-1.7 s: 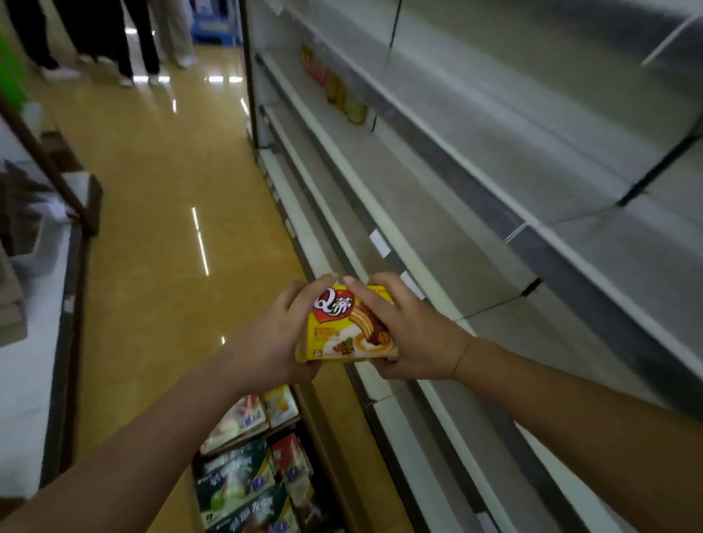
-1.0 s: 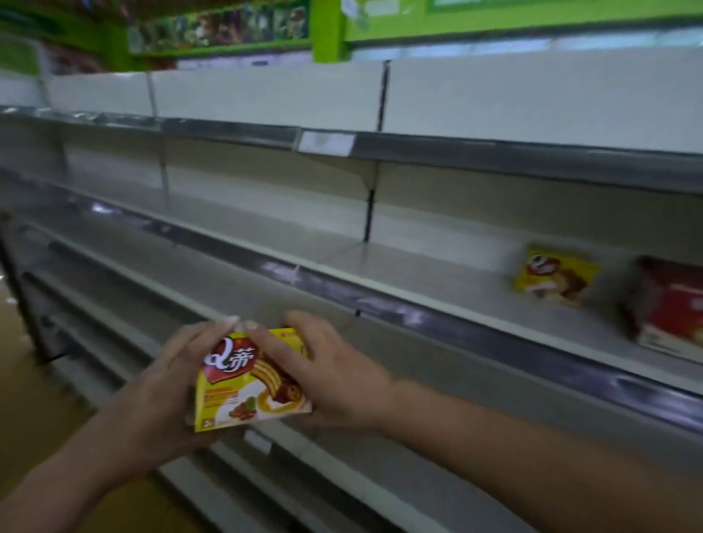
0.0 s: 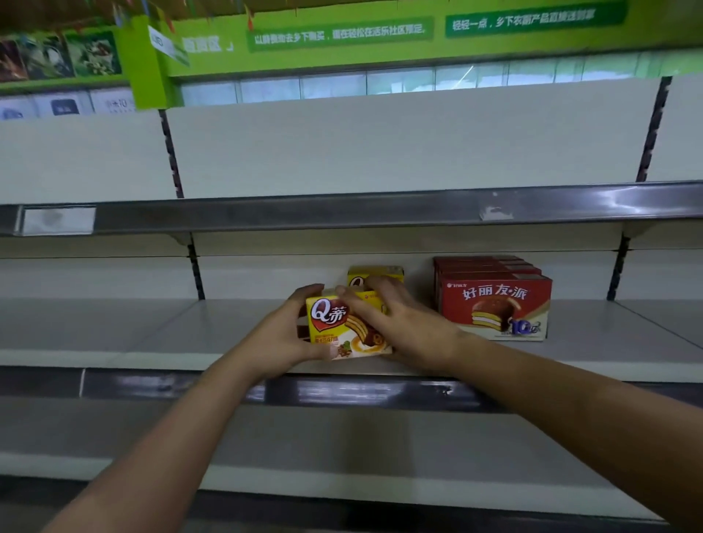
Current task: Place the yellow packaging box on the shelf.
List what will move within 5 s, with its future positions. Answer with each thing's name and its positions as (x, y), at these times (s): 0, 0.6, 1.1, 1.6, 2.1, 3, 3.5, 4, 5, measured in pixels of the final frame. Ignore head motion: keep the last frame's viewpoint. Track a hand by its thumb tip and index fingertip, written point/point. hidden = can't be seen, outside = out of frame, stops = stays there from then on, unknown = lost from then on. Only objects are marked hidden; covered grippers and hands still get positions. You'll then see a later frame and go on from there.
yellow Q-Ti cake boxes: (348, 325) (360, 322) (364, 315) (370, 302) stops
left hand: (336, 356)/(324, 288) (351, 340)/(341, 278) (354, 345)/(331, 277) (234, 358)/(231, 319) outside outside outside outside outside
right hand: (372, 347)/(339, 284) (398, 347)/(361, 293) (383, 341)/(361, 287) (266, 397)/(243, 351) outside outside outside outside outside

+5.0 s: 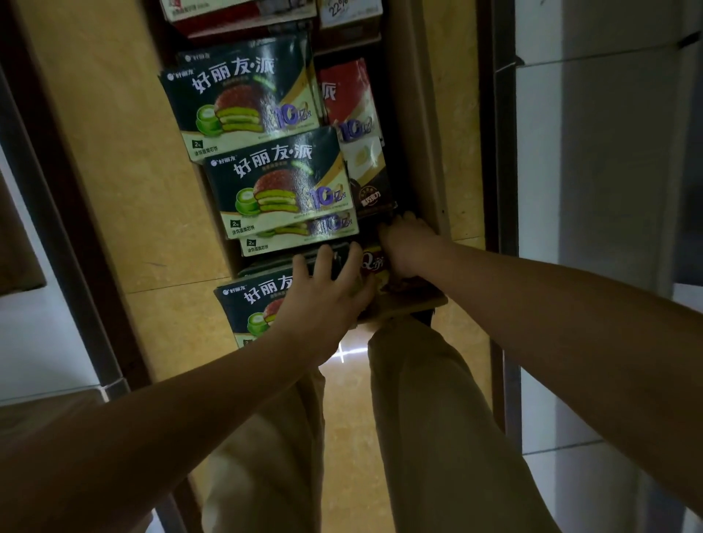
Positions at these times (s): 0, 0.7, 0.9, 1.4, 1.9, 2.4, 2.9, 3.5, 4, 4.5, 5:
yellow Q-Ti cake box: (382, 267) (435, 230) (532, 155) hidden hidden hidden hidden hidden hidden hidden hidden
green Orion pie box: (280, 304) (274, 256) (256, 137) hidden hidden hidden hidden hidden hidden hidden hidden
left hand: (337, 331)/(362, 272) (352, 330)/(395, 241) (361, 315)/(460, 179) unknown
right hand: (389, 279)/(382, 232) (414, 243)/(448, 186) (500, 181)/(559, 91) unknown

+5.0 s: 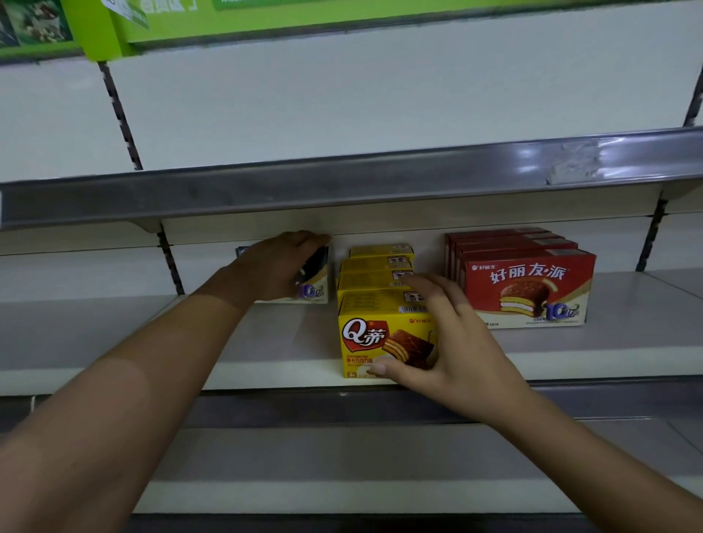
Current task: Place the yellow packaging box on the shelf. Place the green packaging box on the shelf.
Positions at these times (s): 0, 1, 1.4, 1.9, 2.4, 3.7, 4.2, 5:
left hand: (300, 291)/(323, 234) outside unknown
right hand: (376, 369)/(399, 276) outside outside outside outside outside outside outside

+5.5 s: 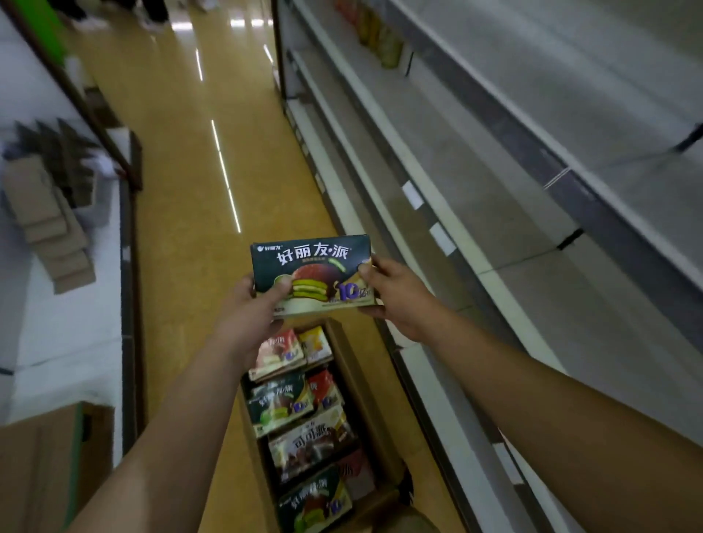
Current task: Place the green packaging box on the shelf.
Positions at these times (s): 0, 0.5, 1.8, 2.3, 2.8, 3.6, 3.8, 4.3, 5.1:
pair of green Orion pie boxes: (313, 275) (365, 158) hidden outside outside outside hidden hidden hidden
left hand: (289, 277)/(285, 271) (333, 153)/(327, 154) outside outside outside outside outside outside (305, 339)/(303, 316)
right hand: (360, 268)/(350, 263) (428, 165)/(415, 152) unknown

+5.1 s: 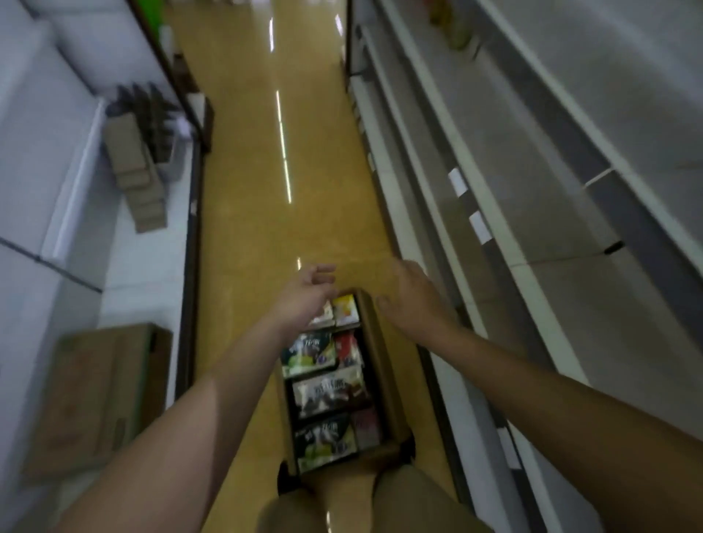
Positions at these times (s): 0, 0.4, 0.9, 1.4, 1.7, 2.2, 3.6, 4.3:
pair of green Orion pie boxes: (309, 353) (309, 353) (309, 353) (301, 352) (304, 349) (306, 344) (336, 166) outside
left hand: (335, 290)/(336, 272) (309, 339)/(305, 324) (292, 378)/(286, 369) (297, 358)/(291, 355) (303, 352)/(284, 346) (304, 349)/(300, 347) (322, 178)/(318, 161) outside
right hand: (375, 292)/(387, 257) (348, 328)/(350, 308) (340, 352)/(352, 347) (315, 347)/(331, 343) (319, 347)/(326, 343) (324, 345)/(329, 341) (364, 172)/(376, 164) outside

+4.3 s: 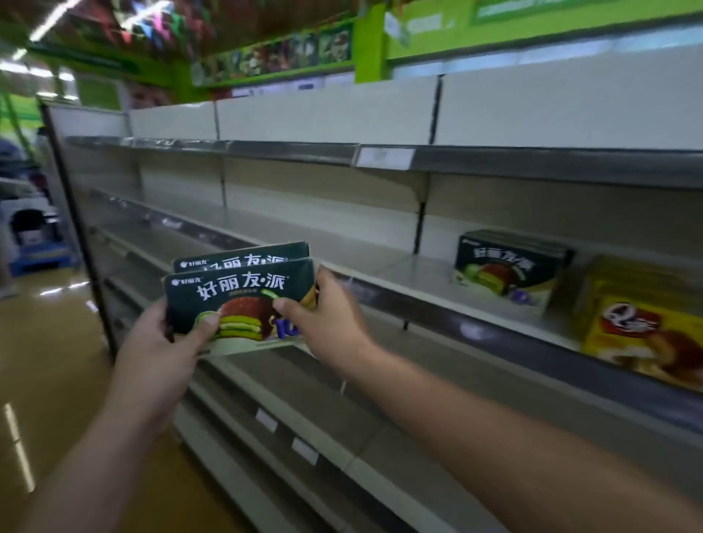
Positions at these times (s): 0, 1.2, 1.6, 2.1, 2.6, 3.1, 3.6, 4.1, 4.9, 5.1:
pair of green Orion pie boxes: (242, 301) (492, 273) (492, 275) (497, 278) (497, 278) hidden hidden hidden hidden hidden
left hand: (217, 315)/(204, 292) (454, 290)/(444, 260) (447, 297)/(440, 264) (436, 283)/(415, 249) (339, 331)/(322, 301) outside/(168, 516) outside outside outside outside
right hand: (277, 301)/(290, 275) (501, 294)/(541, 269) (497, 297)/(573, 252) (478, 290)/(533, 238) (375, 347)/(403, 282) outside/(256, 456) outside outside outside outside

